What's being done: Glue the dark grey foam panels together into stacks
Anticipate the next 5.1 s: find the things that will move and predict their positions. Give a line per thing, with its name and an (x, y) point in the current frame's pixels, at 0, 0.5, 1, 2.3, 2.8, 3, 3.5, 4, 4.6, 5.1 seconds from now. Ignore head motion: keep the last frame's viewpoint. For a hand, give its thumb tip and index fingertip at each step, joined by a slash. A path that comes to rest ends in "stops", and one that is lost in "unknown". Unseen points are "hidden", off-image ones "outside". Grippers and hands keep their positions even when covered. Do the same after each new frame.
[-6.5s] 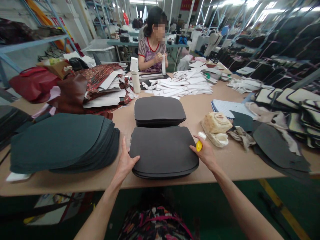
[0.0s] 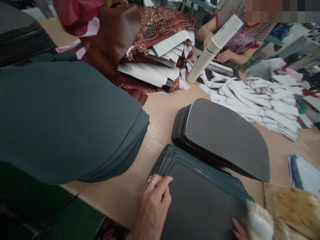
yellow-handled glue brush: hidden hidden hidden (251, 224) outside (255, 229) (262, 234) outside (107, 132) outside
dark grey foam panel: (200, 210) (203, 219) outside outside stops
dark green leather panel: (58, 120) (58, 120) (58, 120) (58, 120) (58, 120) (58, 120) (58, 120) (36, 123) (22, 114) (190, 212)
left hand: (161, 185)/(173, 179) (161, 187)/(173, 180) (165, 189)/(183, 178) (175, 190)/(189, 173) (220, 222)/(224, 195) (203, 206)/(198, 176) (169, 199)/(165, 174) (55, 188)/(71, 180) (20, 190)/(44, 172) outside

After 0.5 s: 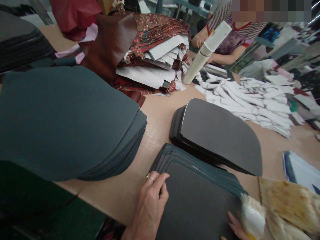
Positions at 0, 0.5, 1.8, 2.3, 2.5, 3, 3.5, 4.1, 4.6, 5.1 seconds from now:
yellow-handled glue brush: hidden hidden (245, 216) (254, 233) (249, 221) (255, 225) outside (107, 128) outside outside
dark grey foam panel: (196, 208) (208, 231) outside outside outside outside outside outside outside hidden
dark green leather panel: (59, 121) (59, 121) (59, 121) (59, 121) (59, 121) (59, 121) (39, 124) (27, 116) (187, 206) (205, 216)
left hand: (159, 183)/(170, 177) (163, 184)/(179, 174) (172, 186)/(185, 169) (215, 214)/(218, 189) (199, 200)/(194, 172) (166, 194)/(163, 170) (61, 181)/(75, 174) (30, 181)/(51, 165) outside outside/(261, 227)

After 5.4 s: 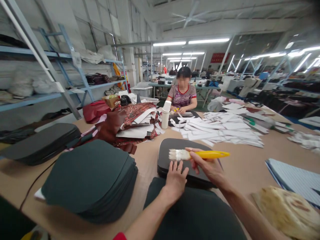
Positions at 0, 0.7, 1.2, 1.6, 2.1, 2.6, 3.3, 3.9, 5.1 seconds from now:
yellow-handled glue brush: (198, 155) (164, 143) (178, 127) (212, 135) (225, 147) (249, 184) (255, 186) (316, 229) hidden
dark grey foam panel: (189, 159) (189, 159) (189, 159) (189, 159) (189, 159) (189, 159) (189, 159) (194, 147) (209, 216)
left hand: (188, 180)/(189, 169) (183, 176)/(186, 167) (183, 168)/(186, 165) (178, 169)/(187, 166) (177, 166)/(188, 166) (171, 153)/(176, 148) (169, 159)/(175, 149) (185, 149)/(188, 148) (169, 226)/(146, 174)
right hand: (190, 153)/(186, 150) (160, 141)/(162, 144) (176, 127)/(177, 128) (208, 133)/(211, 138) (221, 143)/(221, 147) (225, 170)/(223, 173) (241, 179)/(248, 189) (288, 212)/(285, 203) unknown

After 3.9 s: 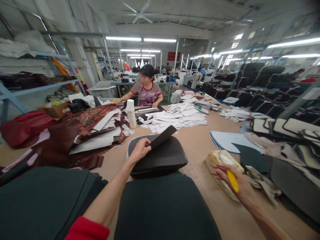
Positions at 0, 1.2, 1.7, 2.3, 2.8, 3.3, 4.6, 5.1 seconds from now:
yellow-handled glue brush: (230, 173) hidden (216, 213) (217, 213) (216, 214) (211, 207) (200, 226) (200, 227)
dark grey foam panel: (159, 141) (176, 202) (166, 216) (168, 218) (167, 219) (163, 214) (168, 221) (171, 224)
left hand: (149, 147)/(152, 145) (132, 238)/(105, 193) outside/(108, 208) outside/(110, 212) outside/(113, 213) outside/(153, 237) outside outside/(140, 228)

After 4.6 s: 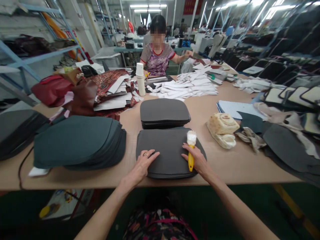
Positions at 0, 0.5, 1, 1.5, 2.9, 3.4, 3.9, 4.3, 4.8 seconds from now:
yellow-handled glue brush: (191, 150) (191, 151) (193, 155) (202, 151) hidden hidden (185, 144) (202, 142) (185, 140)
dark grey foam panel: (169, 151) (170, 151) (168, 157) (166, 149) (157, 144) (164, 149) stops
left hand: (144, 164)/(159, 154) (145, 152)/(151, 146) (171, 151)/(173, 141) (170, 146)/(172, 139) (139, 151)/(141, 142) (169, 145)/(165, 135) (155, 143)/(148, 133) (153, 143)/(149, 132) (100, 143)/(99, 139)
right hand: (184, 154)/(184, 146) (184, 155)/(183, 147) (188, 158)/(185, 152) (195, 151)/(195, 145) unknown

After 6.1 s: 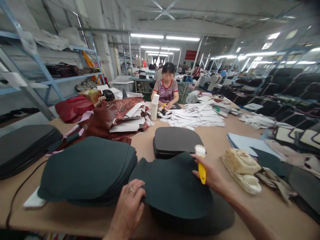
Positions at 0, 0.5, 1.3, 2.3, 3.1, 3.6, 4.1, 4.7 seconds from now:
yellow-handled glue brush: (201, 164) (256, 166) (169, 131) (168, 117) (204, 121) (226, 149) (182, 141) (232, 142)
dark green leather panel: (173, 185) (196, 191) (184, 169) stops
left hand: (135, 198)/(143, 197) (188, 200)/(190, 181) (178, 155)/(181, 150) (177, 148)/(179, 146) (171, 148)/(180, 146) (173, 145)/(180, 141) (160, 139)/(164, 133) (186, 149)/(186, 144)
right hand: (195, 171)/(191, 156) (242, 163)/(238, 153) (165, 131)/(165, 133) (164, 117)/(165, 119) (201, 121)/(203, 125) (218, 144)/(217, 145) (179, 140)/(180, 143) (225, 138)/(222, 137)

